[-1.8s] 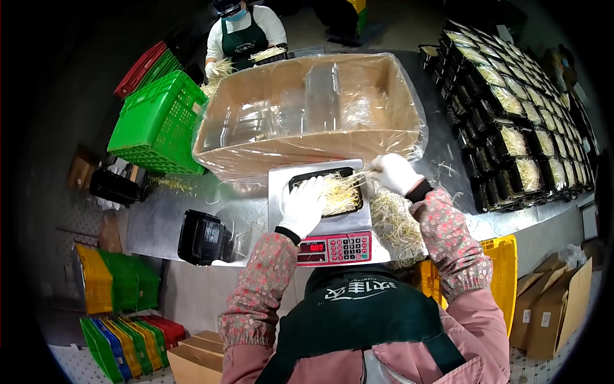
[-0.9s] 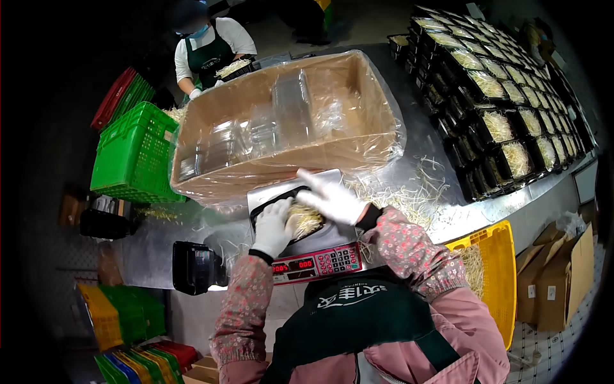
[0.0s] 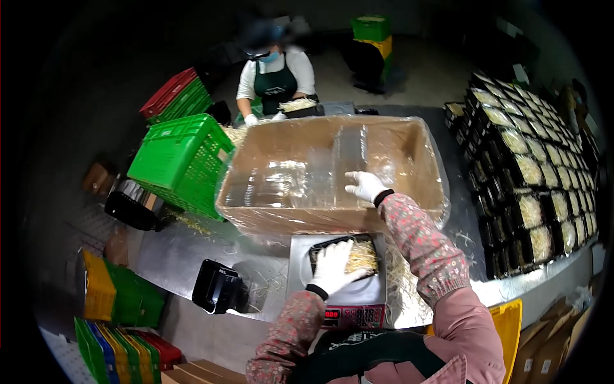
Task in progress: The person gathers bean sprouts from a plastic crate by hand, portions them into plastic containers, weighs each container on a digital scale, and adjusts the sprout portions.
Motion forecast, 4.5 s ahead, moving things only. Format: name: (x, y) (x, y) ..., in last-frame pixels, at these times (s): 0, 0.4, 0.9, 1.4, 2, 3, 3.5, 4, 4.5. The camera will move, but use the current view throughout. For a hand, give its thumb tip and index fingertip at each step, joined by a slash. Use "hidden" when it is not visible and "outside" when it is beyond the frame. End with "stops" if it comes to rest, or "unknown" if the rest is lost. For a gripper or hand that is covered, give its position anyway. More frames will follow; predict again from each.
black plastic tray: (344, 258) (344, 260) (344, 267) (346, 260) (347, 264) (544, 209) (538, 202) stops
clear plastic lid: hidden (351, 174) (388, 215) (346, 256) (347, 262) (546, 207) (540, 201) stops
black plastic tray: hidden hidden hidden hidden hidden hidden (218, 290) (203, 283) (308, 221)
left hand: (364, 272)/(349, 241) (364, 271)/(349, 240) (297, 263)/(272, 242) (317, 246)/(313, 239) (316, 269)/(312, 266) (387, 263)/(390, 251) (240, 271)/(218, 267) (220, 289)/(216, 291) (320, 247)/(318, 240)
right hand: (346, 189)/(348, 174) (341, 193)/(346, 188) (404, 223)/(408, 185) (366, 237)/(369, 232) (377, 253)/(382, 255) (545, 217)/(547, 222) (547, 234)/(545, 233) (463, 263)/(463, 256) (370, 330)/(378, 307)

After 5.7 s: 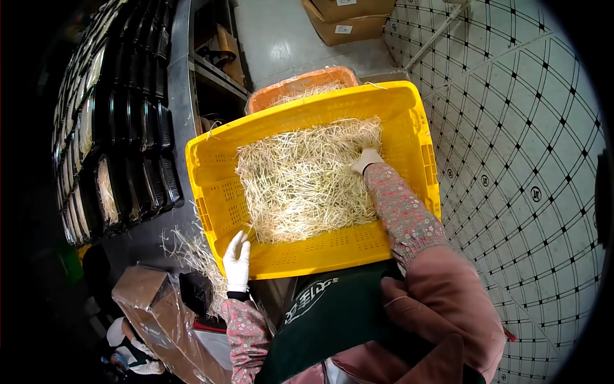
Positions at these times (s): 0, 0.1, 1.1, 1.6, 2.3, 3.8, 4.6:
left hand: (247, 245)/(241, 233) (245, 242)/(239, 231) (265, 214)/(249, 189) (288, 246)/(278, 207) (278, 198)/(255, 166) (264, 196)/(267, 181) (285, 192)/(283, 191)
right hand: (353, 170)/(368, 141) (359, 161)/(368, 145) (318, 166)/(330, 149) (315, 239)/(296, 205) (294, 189)/(277, 153) (338, 144)/(343, 140) (295, 204)/(294, 159)

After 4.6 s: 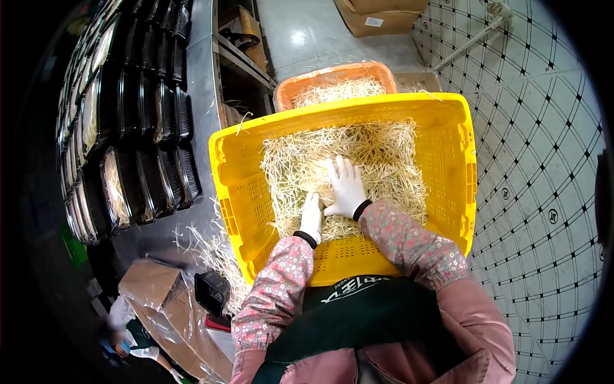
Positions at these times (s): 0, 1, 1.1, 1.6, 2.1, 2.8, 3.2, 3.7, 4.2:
black plastic tray: (211, 292) (211, 288) (212, 281) (190, 363) (226, 359) (230, 370) stops
handful of bean sprouts: (324, 180) (343, 152) (339, 151) (202, 316) (224, 368) (229, 370) (230, 367) (229, 369) (231, 376)
left hand: (315, 194)/(312, 190) (211, 309)/(216, 306) (215, 303)/(219, 301) (191, 363)/(177, 371) (232, 366)/(225, 362) outside/(225, 382) (232, 365)/(221, 364) (235, 370)/(224, 372) (246, 383)/outside
right hand: (328, 208)/(331, 160) (347, 167)/(350, 139) (339, 171)/(340, 140) (219, 306)/(190, 298) (228, 363)/(216, 366) (204, 362)/(183, 357) (232, 353)/(211, 356) (203, 358)/(201, 355) (225, 368)/(216, 367)

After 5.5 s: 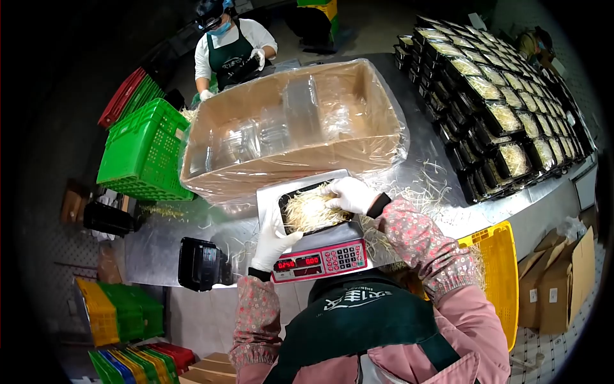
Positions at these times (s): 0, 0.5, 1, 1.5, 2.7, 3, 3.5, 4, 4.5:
clear plastic lid: hidden hidden hidden hidden (302, 119) (328, 124) (314, 208) stops
left hand: (300, 233)/(273, 200) (330, 216)/(315, 188) (319, 223)/(306, 188) (322, 216)/(314, 188) (320, 205)/(310, 188) (265, 207)/(245, 194) (282, 218)/(278, 207) (285, 194)/(288, 194) (287, 197)/(288, 195)
right hand: (329, 206)/(323, 194) (349, 211)/(338, 190) (380, 177)/(386, 176) (309, 216)/(320, 186) (314, 125)/(309, 124) (346, 104)/(344, 94) (340, 201)/(335, 183) (338, 182)/(343, 179) (338, 183)/(340, 184)

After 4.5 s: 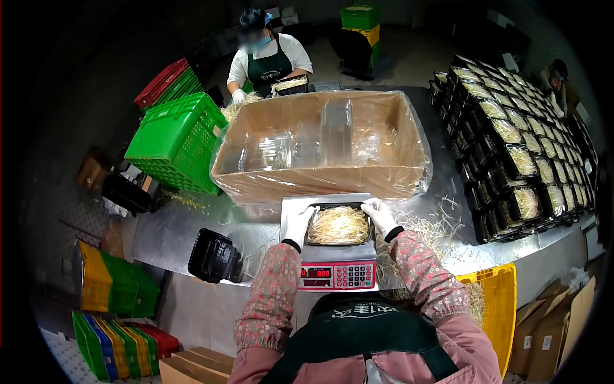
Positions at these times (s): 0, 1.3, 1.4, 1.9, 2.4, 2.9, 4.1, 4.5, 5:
black plastic tray: (339, 225) (335, 222) (339, 228) (467, 208) (533, 195) stops
clear plastic lid: (339, 224) (335, 220) (339, 226) (469, 206) (535, 194) stops
black plastic tray: hidden hidden hidden hidden hidden (202, 253) (423, 230) stops
handful of bean sprouts: (339, 226) (331, 226) (338, 231) (468, 207) (534, 194) stops
left hand: (312, 209)/(313, 208) (332, 236)/(338, 242) (327, 241)/(331, 247) (336, 235)/(340, 239) (313, 221)/(311, 217) (216, 259)/(209, 258) (451, 256)/(459, 244) (471, 319)/(473, 315) (457, 309)/(457, 301)
right hand: (361, 204)/(363, 205) (312, 211)/(319, 190) (331, 212)/(334, 201) (481, 214)/(480, 210) (545, 207)/(544, 215) (427, 236)/(431, 226) (470, 370)/(476, 367) (452, 353)/(470, 355) (474, 336)/(484, 333)

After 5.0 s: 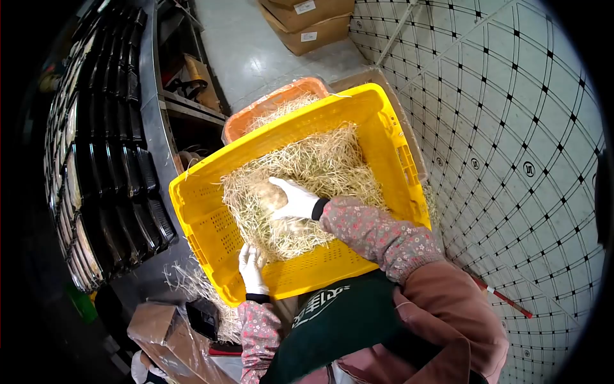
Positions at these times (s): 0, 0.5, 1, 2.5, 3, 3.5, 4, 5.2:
left hand: (253, 251)/(246, 244) (324, 234)/(320, 230) (333, 189)/(335, 194) (284, 218)/(280, 206) (254, 236)/(250, 229) (272, 227)/(258, 217) (269, 215)/(262, 210) (258, 234)/(263, 233)
right hand: (279, 208)/(275, 175) (340, 200)/(353, 168) (341, 212)/(346, 189) (289, 215)/(286, 187) (307, 199)/(305, 189) (286, 218)/(289, 199) (280, 213)/(288, 191) (255, 218)/(250, 200)

